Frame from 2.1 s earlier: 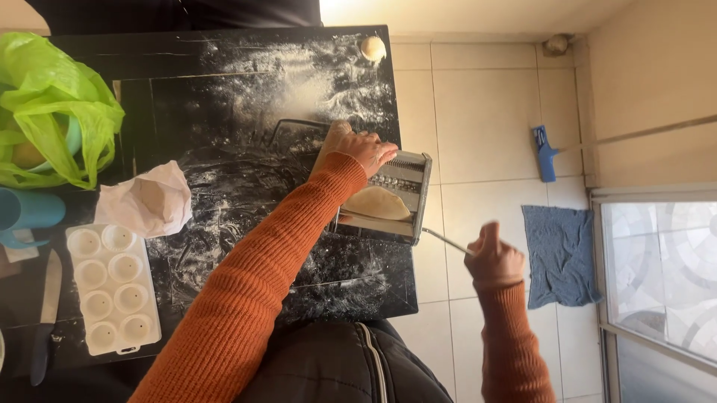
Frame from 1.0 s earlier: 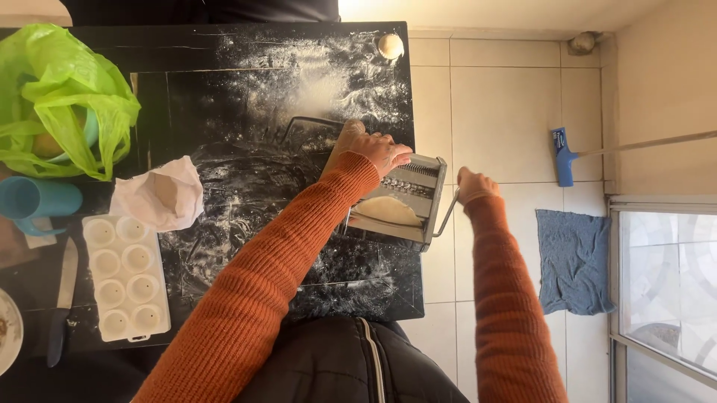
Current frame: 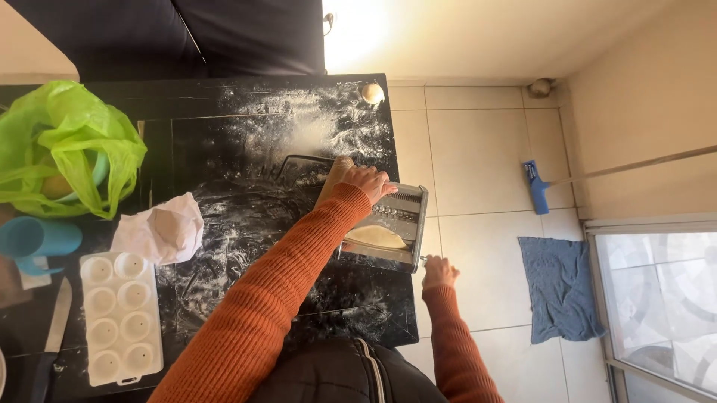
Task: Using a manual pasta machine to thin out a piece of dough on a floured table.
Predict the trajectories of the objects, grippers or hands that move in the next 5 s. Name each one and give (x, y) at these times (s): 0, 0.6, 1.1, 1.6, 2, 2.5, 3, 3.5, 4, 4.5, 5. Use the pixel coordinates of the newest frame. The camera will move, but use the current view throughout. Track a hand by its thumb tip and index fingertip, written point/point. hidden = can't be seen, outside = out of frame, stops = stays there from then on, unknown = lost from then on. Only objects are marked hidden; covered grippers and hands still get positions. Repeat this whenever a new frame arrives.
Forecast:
crank with orange handle: (434, 266) (451, 321) (477, 292) (485, 231) (460, 210) (436, 262) (453, 316) (491, 272) (466, 205) (437, 270) (447, 261)
wooden rolling pin: (329, 186) (329, 186) (329, 186) (329, 186) (329, 186) (329, 186) (329, 186) (329, 186) (329, 186) (324, 213) (292, 217)
left hand: (396, 186)/(382, 176) (394, 184)/(377, 184) (394, 186)/(385, 178) (396, 186)/(388, 174) (398, 211)/(384, 176) (398, 211)/(386, 175) (398, 213)/(381, 180) (397, 214)/(380, 181) (397, 211)/(387, 173) (311, 266)/(293, 240) (241, 249)/(252, 224)
right hand: (435, 278)/(426, 267) (443, 309)/(448, 313) (485, 277)/(480, 280) (491, 225)/(485, 227) (462, 204)/(460, 213) (427, 264)/(433, 267) (448, 310)/(450, 315) (481, 267)/(488, 269) (464, 199)/(467, 202) (432, 274)/(438, 257) (438, 299)/(450, 279)

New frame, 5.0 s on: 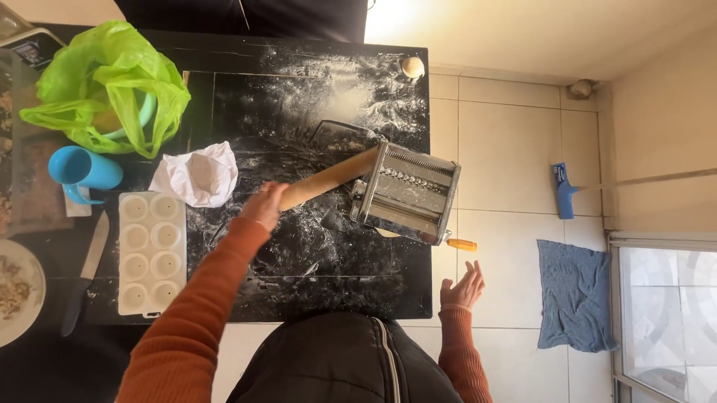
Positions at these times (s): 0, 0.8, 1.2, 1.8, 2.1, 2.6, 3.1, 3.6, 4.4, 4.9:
pale dough sheet: (388, 233) (389, 229) (391, 233) (393, 238) (389, 258) (377, 256) (366, 251) (355, 271) (338, 271) (329, 272)
left hand: (271, 205)/(285, 183) (359, 238)/(368, 228) (383, 234)/(385, 228) (379, 254)/(391, 245) (370, 261)/(384, 249) (357, 265)/(367, 248) (355, 253)/(366, 249) (311, 258)/(319, 252) (275, 268)/(288, 264) (265, 275)/(280, 278)
right hand: (454, 282)/(469, 263) (404, 230)/(404, 232) (398, 231)/(395, 231) (402, 272)/(404, 264) (389, 269)/(395, 257) (371, 259)/(373, 252) (367, 239)/(340, 240) (391, 275)/(390, 262) (381, 268)/(380, 262) (369, 267)/(369, 261)

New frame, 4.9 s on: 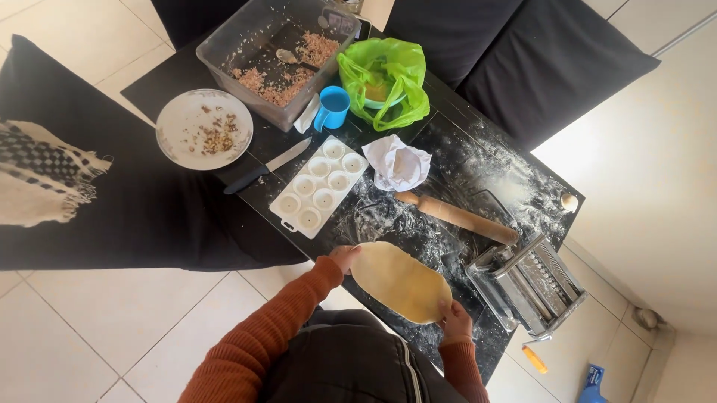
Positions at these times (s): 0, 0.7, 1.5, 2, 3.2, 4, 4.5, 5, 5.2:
pale dough sheet: (401, 282) (397, 284) (389, 274) (384, 268) (377, 269) (370, 280) (373, 281) (367, 275) (366, 275)
left hand: (359, 245)/(364, 257) (358, 245)/(348, 256) (349, 237)/(346, 243) (346, 230)/(341, 232) (363, 225)/(360, 228) (382, 247)/(375, 242) (373, 261)/(380, 242) (360, 268)/(367, 254) (353, 270)/(360, 254)
right hand: (442, 300)/(441, 297) (438, 308)/(435, 306) (431, 295)/(434, 301) (424, 291)/(426, 295) (419, 277)/(421, 281) (391, 254)/(398, 267) (397, 255)/(400, 267) (403, 264)/(407, 269) (403, 281)/(406, 286)

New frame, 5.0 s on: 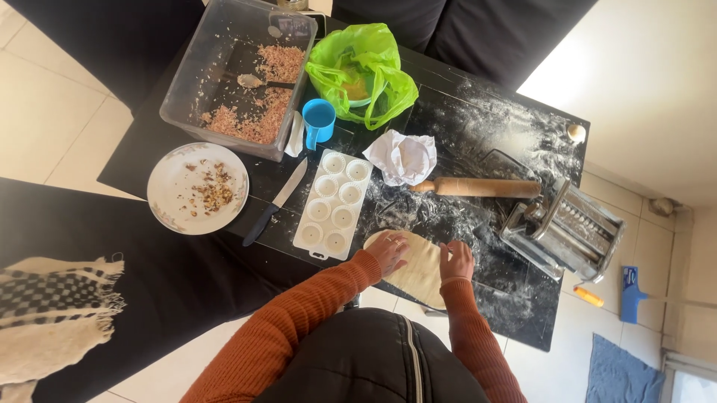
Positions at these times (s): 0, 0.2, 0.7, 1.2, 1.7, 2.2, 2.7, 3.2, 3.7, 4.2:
pale dough sheet: (414, 266) (413, 268) (418, 265) (423, 273) (426, 273) (432, 275) (429, 262) stops
left hand: (405, 263)/(406, 246) (400, 267)/(400, 250) (396, 275)/(398, 260) (427, 244)/(430, 237) (418, 273)/(427, 250) (410, 295)/(433, 251) (523, 220)/(511, 208) (530, 201)/(517, 215) (525, 199)/(511, 218) (520, 200)/(502, 223)
right hand: (443, 244)/(449, 247) (450, 260)/(454, 263) (465, 302)/(470, 305) (527, 315)/(533, 316) (497, 305)/(497, 301) (430, 311)/(443, 263) (590, 249)/(608, 241) (591, 254)/(605, 231) stops

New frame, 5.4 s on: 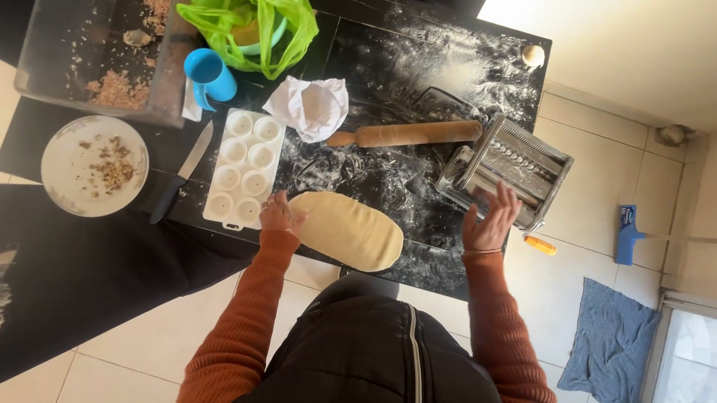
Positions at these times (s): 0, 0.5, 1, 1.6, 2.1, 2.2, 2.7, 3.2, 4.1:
pale dough sheet: (345, 231) (347, 230) (398, 233) (524, 183) (554, 149) (559, 143) (559, 139) (546, 147) (551, 155)
crank with orange handle: (540, 244) (540, 244) (540, 244) (540, 244) (540, 244) (540, 244) (540, 244) (540, 244) (519, 247)
left hand: (306, 214)/(283, 191) (311, 200)/(304, 201) (410, 220)/(399, 212) (500, 131)/(523, 157) (534, 128)/(532, 144) (540, 124)/(540, 140) (529, 119)/(542, 143) (536, 125)/(522, 141) (551, 124)/(535, 139)
right hand: (482, 200)/(491, 190) (447, 217)/(456, 207) (413, 243)/(413, 198) (536, 192)/(520, 175) (600, 142)/(581, 124) (597, 143)/(578, 127) (597, 134)/(576, 128) (595, 127)/(577, 127) (509, 250)/(517, 242)

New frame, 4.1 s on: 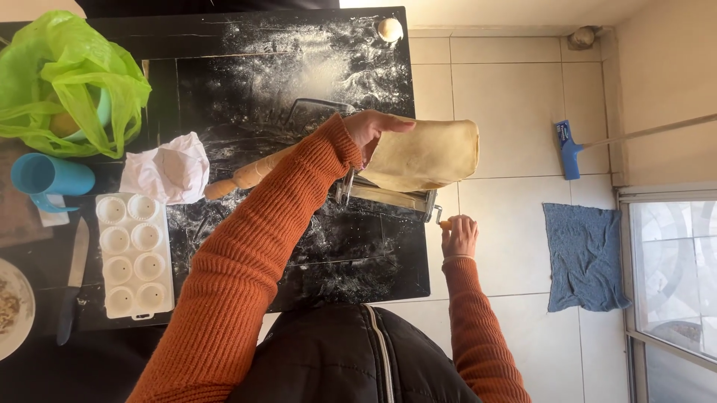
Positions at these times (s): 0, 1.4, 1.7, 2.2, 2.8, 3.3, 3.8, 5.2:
pale dough sheet: (421, 154) (422, 156) (420, 155) (414, 153) (410, 153) (406, 154) (406, 157) (397, 163)
crank with orange handle: (450, 226) (452, 243) (457, 260) (483, 267) (514, 188) (486, 162) (452, 221) (494, 260)
left hand: (409, 121)/(413, 129) (408, 120)/(418, 138) (406, 122)/(409, 141) (398, 117)/(410, 137) (396, 117)/(404, 134) (391, 114)/(392, 129) (392, 115)/(401, 134) (388, 117)/(402, 130)
right hand: (445, 228)/(450, 218) (445, 243)/(451, 240) (448, 254)/(455, 257) (477, 253)/(483, 262) (515, 186)/(521, 179) (480, 161)/(489, 155) (453, 225)/(445, 223) (497, 237)/(494, 249)

